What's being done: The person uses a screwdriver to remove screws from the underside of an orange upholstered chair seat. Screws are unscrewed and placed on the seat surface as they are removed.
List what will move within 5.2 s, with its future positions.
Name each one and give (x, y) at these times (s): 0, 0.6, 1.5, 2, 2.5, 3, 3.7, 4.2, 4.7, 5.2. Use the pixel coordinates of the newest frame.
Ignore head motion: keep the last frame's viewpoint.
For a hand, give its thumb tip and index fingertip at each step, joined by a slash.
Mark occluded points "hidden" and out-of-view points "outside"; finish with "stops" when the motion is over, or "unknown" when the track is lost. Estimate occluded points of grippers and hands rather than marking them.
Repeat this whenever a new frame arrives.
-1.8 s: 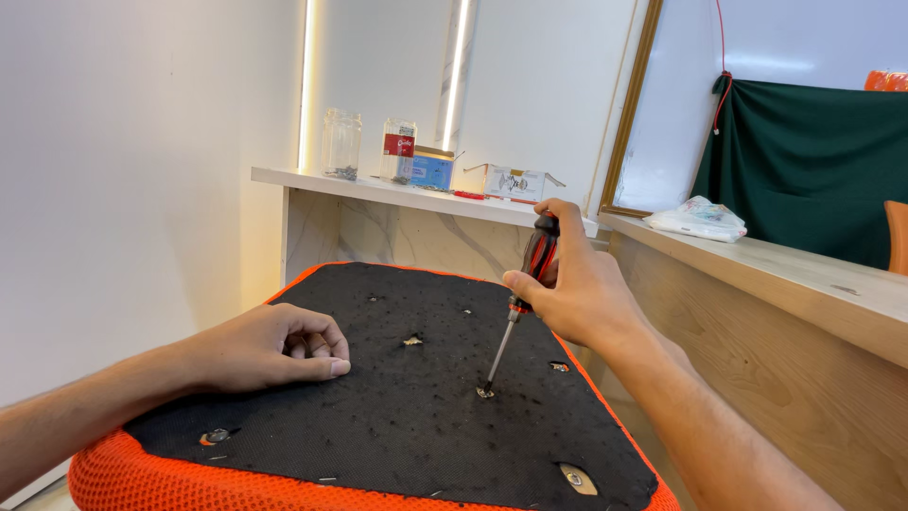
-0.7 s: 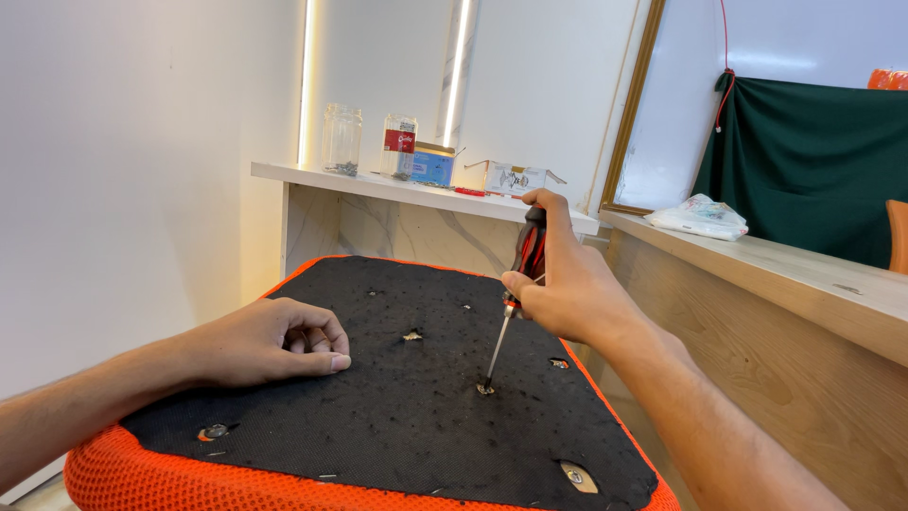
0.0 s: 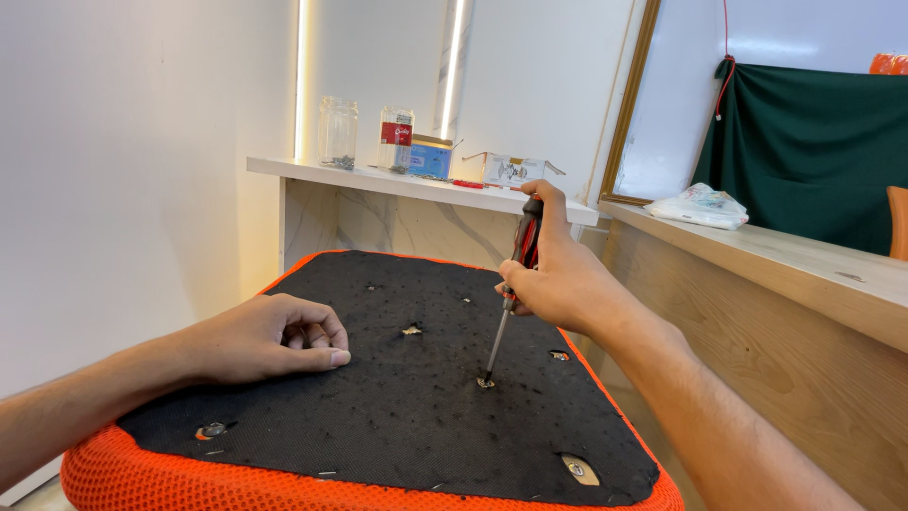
right hand: (496, 265)/(521, 184) (496, 277)/(523, 187) (511, 279)/(544, 198) (501, 267)/(528, 183) (520, 275)/(554, 199) (494, 262)/(522, 190) (491, 269)/(522, 185) (497, 274)/(531, 191) (491, 264)/(525, 182) (507, 265)/(545, 190)

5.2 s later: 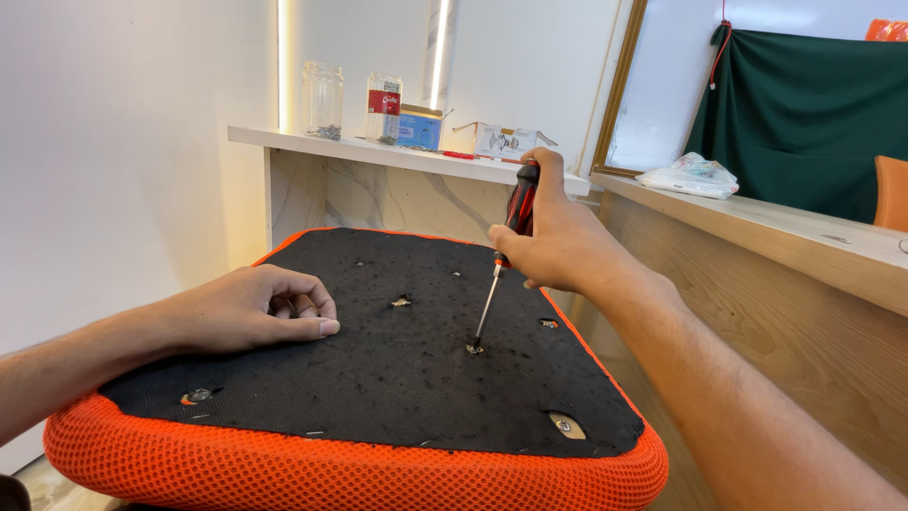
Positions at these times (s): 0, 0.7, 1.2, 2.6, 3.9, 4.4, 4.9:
red and black screwdriver: (511, 234) (493, 231) (504, 234) (502, 234) (502, 233) (486, 226) (474, 225)
left hand: (337, 329)/(323, 332) (336, 331)/(324, 332) (334, 329)/(323, 332) (335, 330)/(324, 332) (336, 330)/(326, 330) (422, 355)/(424, 323) (432, 364)/(432, 329)
right hand: (495, 236)/(533, 160) (471, 238)/(500, 146) (492, 232)/(512, 158) (489, 244)/(514, 162) (477, 234)/(511, 145) (480, 238)/(489, 148) (470, 237)/(468, 146)

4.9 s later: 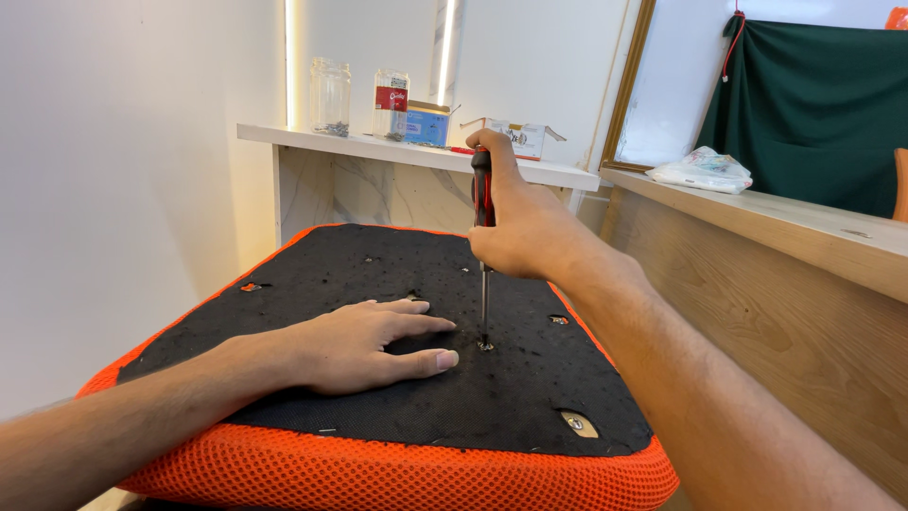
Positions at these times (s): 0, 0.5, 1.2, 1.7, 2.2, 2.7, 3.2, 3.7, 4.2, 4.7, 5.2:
red and black screwdriver: (484, 224) (512, 231) (506, 229) (524, 233) (515, 227) (495, 221) (515, 231) (523, 231) (533, 238) (528, 234) (519, 230)
right hand: (480, 236)/(478, 145) (502, 241)/(524, 161) (491, 231)/(513, 144) (509, 236)/(537, 156) (497, 230)/(529, 155) (472, 210)/(505, 150) (555, 205)/(490, 206) (549, 218)/(506, 223) (557, 220)/(511, 223) (537, 216)/(508, 226) (513, 219)/(512, 225)

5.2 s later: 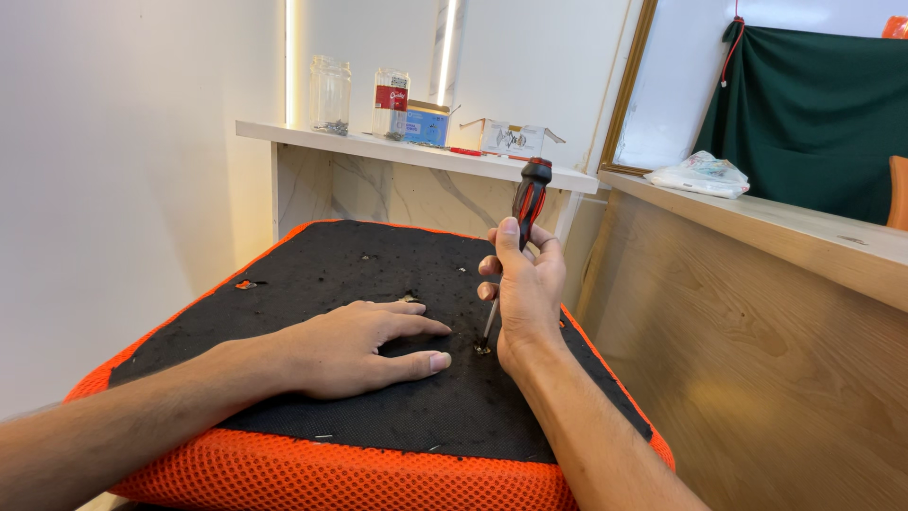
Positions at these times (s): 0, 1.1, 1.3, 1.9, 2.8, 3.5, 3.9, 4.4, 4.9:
red and black screwdriver: (519, 231) (526, 235) (529, 234) (516, 232) (516, 234) (530, 233) (512, 222) (552, 256) (618, 342)
right hand: (514, 220)/(512, 227) (534, 222)/(507, 223) (510, 223)/(507, 236) (530, 223)/(492, 230) (527, 227)/(494, 228) (535, 223)/(511, 227) (527, 215)/(497, 223) (578, 224)/(549, 238) (576, 322)/(596, 350)

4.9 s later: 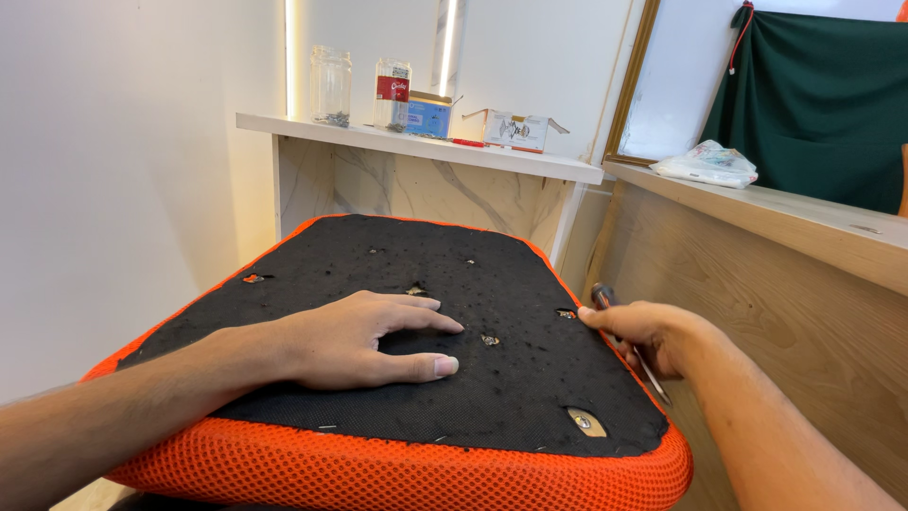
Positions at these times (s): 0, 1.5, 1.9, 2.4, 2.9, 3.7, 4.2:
red and black screwdriver: (624, 334) (575, 270) (551, 279) (548, 281) (547, 283) (549, 281) (555, 293)
left hand: (442, 368)/(450, 333) (479, 354)/(478, 341) (479, 344)/(478, 335) (474, 347)/(467, 335) (485, 341)/(474, 329) (428, 348)/(437, 340) (463, 377)/(472, 347)
right hand: (582, 314)/(602, 342) (595, 238)/(565, 252) (559, 248)/(539, 268) (557, 250)/(537, 272) (555, 250)/(536, 275) (566, 248)/(535, 267) (575, 258)/(539, 273)

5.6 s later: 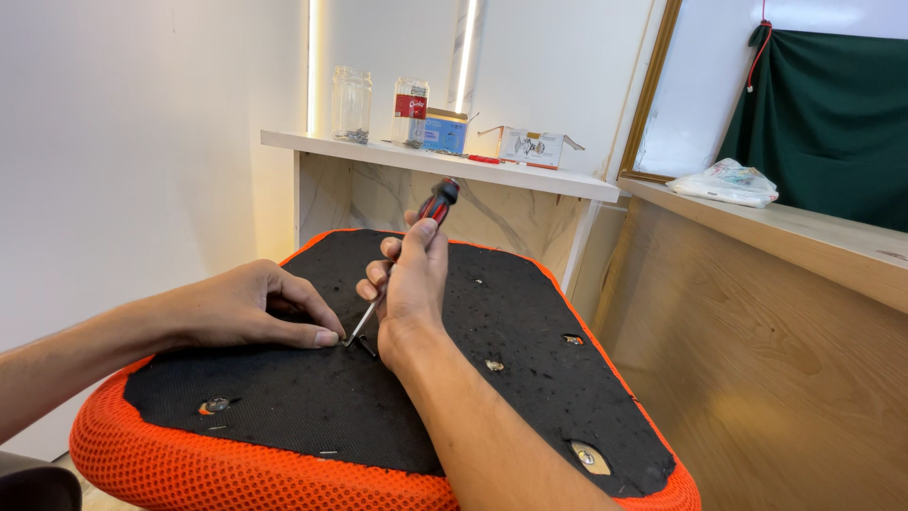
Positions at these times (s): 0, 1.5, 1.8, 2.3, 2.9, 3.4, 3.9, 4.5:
red and black screwdriver: (411, 244) (415, 253) (404, 241) (362, 221) (350, 212) (330, 203) (357, 227) (380, 230)
left hand: (330, 340)/(342, 335) (324, 350)/(340, 333) (322, 349)/(336, 341) (344, 349)/(327, 346) (349, 345)/(334, 344) (349, 349)/(347, 338) (304, 308)/(302, 296) (307, 317)/(310, 314)
right hand: (428, 219)/(406, 216) (452, 225)/(421, 216) (425, 215)/(394, 207) (369, 203)/(339, 210) (349, 188)/(326, 200) (308, 152)/(308, 119) (387, 145)/(340, 180) (399, 206)/(381, 219)

